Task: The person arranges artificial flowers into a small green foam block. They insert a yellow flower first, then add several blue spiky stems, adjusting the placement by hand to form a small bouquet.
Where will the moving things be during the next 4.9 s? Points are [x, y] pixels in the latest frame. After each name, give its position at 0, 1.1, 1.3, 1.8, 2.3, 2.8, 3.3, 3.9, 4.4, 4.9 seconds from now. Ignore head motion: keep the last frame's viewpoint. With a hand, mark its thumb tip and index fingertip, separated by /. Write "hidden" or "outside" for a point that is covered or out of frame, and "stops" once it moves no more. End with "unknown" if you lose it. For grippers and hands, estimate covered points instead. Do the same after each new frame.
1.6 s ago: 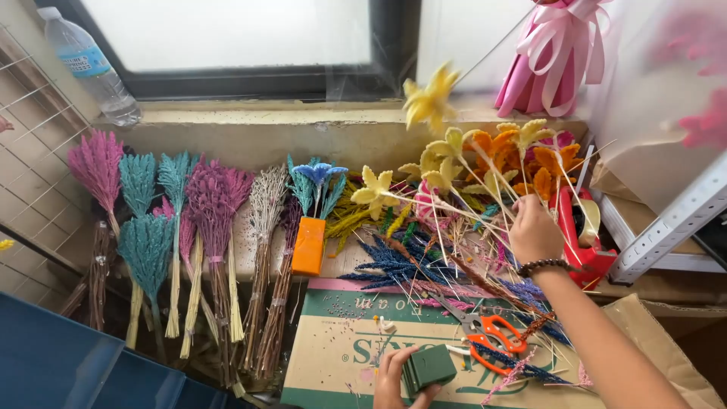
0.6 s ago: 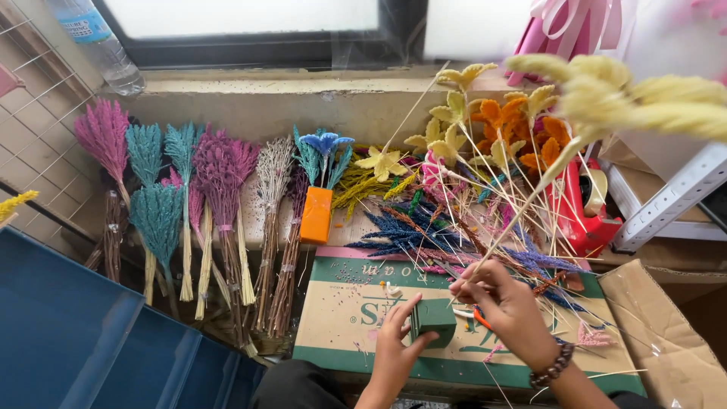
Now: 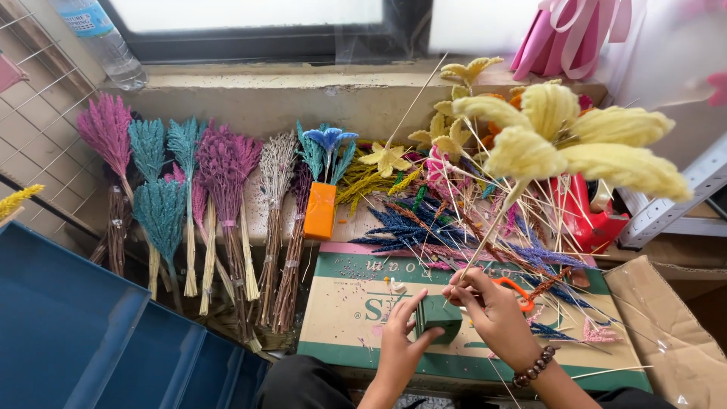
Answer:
large yellow artificial flower: [551, 148] [518, 190] [498, 218] [459, 242] [528, 197] [532, 214] [600, 233] [554, 281] [506, 282] [490, 262]
green foam block: [438, 318] [437, 318] [437, 318] [436, 315] [442, 344] [439, 357] [465, 371] [474, 364] [461, 353] [465, 357]
left hand: [442, 324]/[429, 289] [439, 327]/[424, 290] [438, 327]/[424, 290] [437, 325]/[422, 288] [451, 355]/[446, 311] [461, 363]/[449, 335] [494, 391]/[479, 351] [505, 396]/[490, 344] [480, 361]/[471, 308] [459, 343]/[456, 312]
right hand: [456, 291]/[452, 289] [487, 239]/[475, 242] [468, 262]/[456, 259] [451, 287]/[452, 275] [493, 253]/[479, 253] [489, 271]/[480, 275] [538, 290]/[523, 294] [507, 327]/[499, 334] [475, 315]/[462, 321] [487, 307]/[455, 284]

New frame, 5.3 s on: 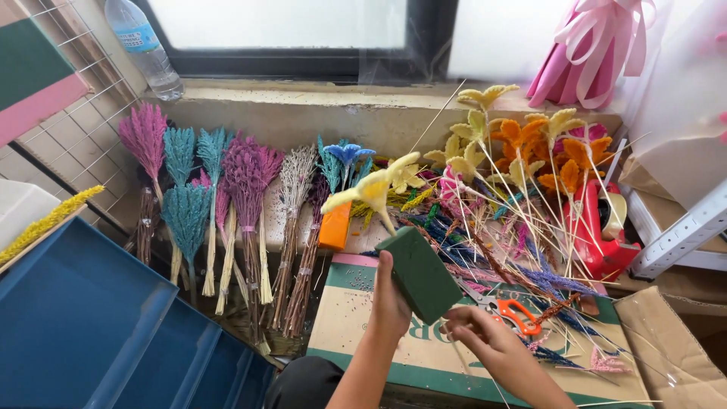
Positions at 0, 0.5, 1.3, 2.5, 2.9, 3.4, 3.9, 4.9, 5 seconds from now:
large yellow artificial flower: [369, 191] [348, 234] [343, 240] [451, 294] [470, 311] [469, 320] [466, 312] [530, 287] [529, 285]
green foam block: [419, 274] [432, 283] [429, 297] [430, 318] [439, 326] [431, 331] [432, 331] [483, 332] [485, 333]
left hand: [382, 254]/[409, 241] [410, 260]/[398, 245] [403, 271]/[396, 253] [449, 325]/[445, 304] [454, 338]/[438, 304] [448, 346]/[435, 306] [448, 347]/[429, 314] outside/[447, 361] outside/[446, 364]
right hand: [454, 327]/[442, 319] [471, 311]/[473, 317] [467, 330]/[473, 341] [485, 318]/[487, 283] [453, 339]/[455, 311] [442, 346]/[444, 321] [443, 342]/[446, 321] [498, 312]/[492, 301] [499, 312]/[493, 307]

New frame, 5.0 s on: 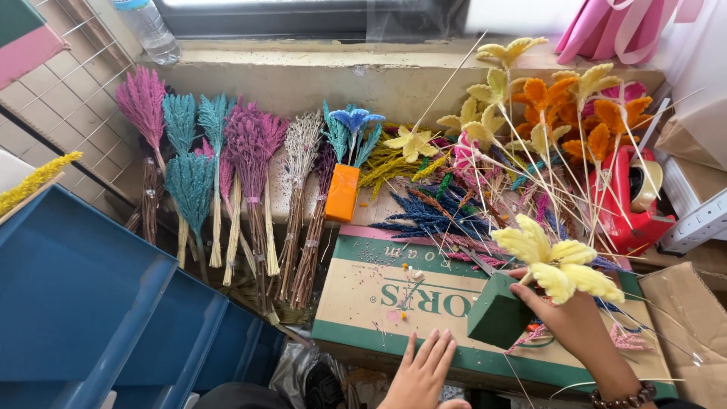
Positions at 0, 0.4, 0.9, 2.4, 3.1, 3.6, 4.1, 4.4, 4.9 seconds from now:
large yellow artificial flower: [551, 261] [548, 249] [541, 226] [684, 268] [680, 271] [674, 270] [680, 274] [671, 271] [662, 270]
green foam block: [500, 311] [495, 298] [485, 275] [574, 313] [573, 314] [569, 312] [572, 314] [568, 314] [560, 311]
left hand: [471, 405]/[457, 340] [454, 373]/[430, 312] [454, 342]/[431, 291] [412, 279]/[411, 278] [405, 282]/[408, 280] [413, 287]/[421, 284] [396, 288]/[405, 281] [396, 299]/[403, 293] [405, 309]/[415, 302]
right hand: [516, 289]/[510, 284] [512, 277]/[509, 267] [504, 252]/[506, 243] [622, 287]/[618, 284] [620, 291]/[615, 287] [615, 291]/[610, 286] [618, 293]/[613, 289] [612, 293]/[608, 288] [605, 289]/[599, 286]

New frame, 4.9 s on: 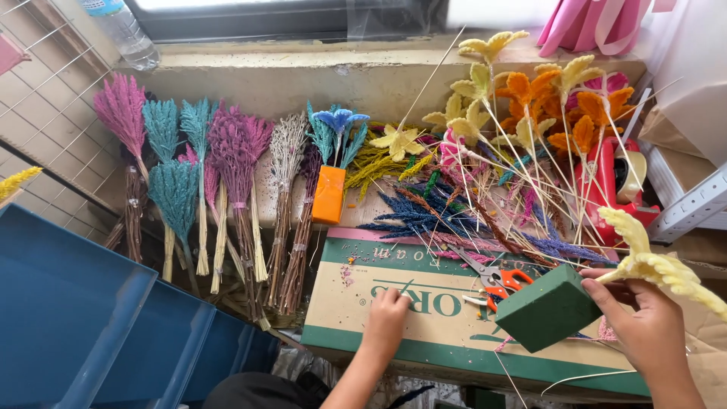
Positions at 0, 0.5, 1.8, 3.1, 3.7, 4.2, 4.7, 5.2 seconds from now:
large yellow artificial flower: [645, 262] [637, 259] [505, 277] [469, 287] [456, 282] [381, 233] [381, 258] [381, 265]
green foam block: [546, 308] [540, 306] [459, 353] [428, 304] [430, 306] [398, 294] [440, 340] [418, 328]
small white stem scrap: hidden [415, 327] [352, 290] stops
left hand: [395, 310]/[404, 303] [410, 345]/[418, 334] [465, 359]/[449, 302] [448, 313]/[424, 278] [442, 313]/[428, 283] [404, 291]/[383, 269] [416, 315]/[412, 300] [411, 320]/[396, 295]
right hand: [590, 284]/[584, 281] [583, 282]/[579, 278] [473, 315]/[466, 305] [440, 299]/[437, 282] [434, 293]/[431, 275] [465, 290]/[460, 274] [469, 319]/[464, 312] [463, 313]/[451, 305]

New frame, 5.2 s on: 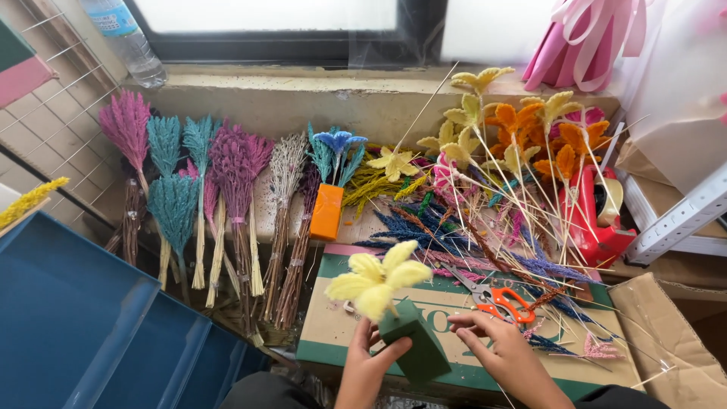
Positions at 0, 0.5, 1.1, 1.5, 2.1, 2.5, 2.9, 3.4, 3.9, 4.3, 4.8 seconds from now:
large yellow artificial flower: [379, 281] [350, 264] [331, 215] [279, 218] [296, 219] [288, 225] [296, 225] [319, 223] [341, 224] [391, 231] [394, 296]
green foam block: [415, 343] [392, 304] [368, 266] [335, 259] [342, 267] [336, 275] [342, 278] [364, 280] [382, 283] [412, 293] [416, 338]
dark blue spiky stem: hidden hidden hidden [421, 233] [449, 244] [520, 187] [553, 190] [544, 215] [550, 242] [508, 253] [489, 279]
left hand: [408, 334]/[393, 311] [392, 298]/[360, 286] [364, 261]/[344, 242] [327, 252]/[304, 240] [334, 259]/[315, 246] [327, 267]/[307, 252] [334, 271]/[314, 254] [357, 272]/[338, 253] [377, 274]/[356, 254] [411, 282]/[394, 260] [411, 334]/[391, 310]
right hand: [458, 329]/[445, 322] [451, 333]/[442, 326] [464, 281]/[459, 279] [464, 265]/[460, 266] [511, 266]/[503, 271] [567, 233]/[564, 230] [581, 248]/[583, 251] [605, 261]/[608, 258] [613, 274]/[607, 270] [562, 285]/[552, 278] [536, 314]/[531, 309]

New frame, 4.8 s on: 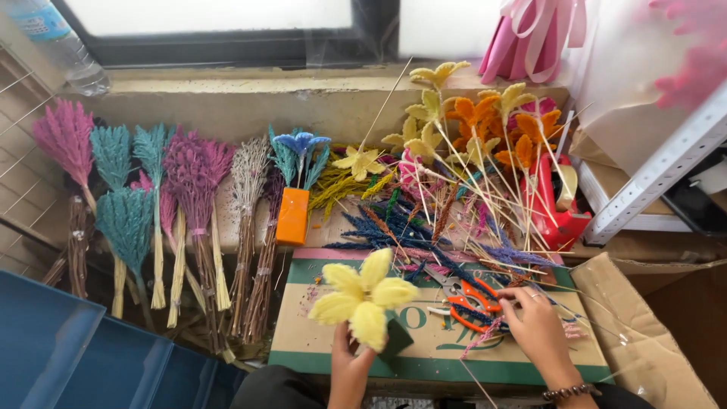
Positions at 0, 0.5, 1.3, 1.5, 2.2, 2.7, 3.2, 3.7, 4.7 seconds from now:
large yellow artificial flower: [363, 298] [418, 298] [421, 321] [426, 322] [424, 322] [424, 322] [425, 319] [419, 320] [391, 296]
green foam block: [389, 339] [402, 354] [413, 376] [408, 370] [403, 363] [401, 358] [403, 358] [396, 354] [387, 341]
dark blue spiky stem: [458, 272] [465, 259] [482, 234] [487, 229] [485, 233] [443, 243] [444, 244] [436, 249] [363, 247]
left hand: [383, 335]/[362, 312] [401, 345]/[391, 317] [410, 362]/[393, 329] [411, 362]/[393, 331] [410, 361]/[393, 329] [411, 361]/[393, 328] [411, 358]/[393, 327] [406, 358]/[387, 329] [406, 348]/[372, 324]
right hand: [503, 302]/[499, 297] [491, 297]/[491, 297] [452, 314]/[453, 300] [456, 311]/[455, 301] [452, 317]/[452, 302] [428, 328]/[432, 309] [428, 328]/[434, 305] [420, 333]/[428, 308] [538, 340]/[537, 337]

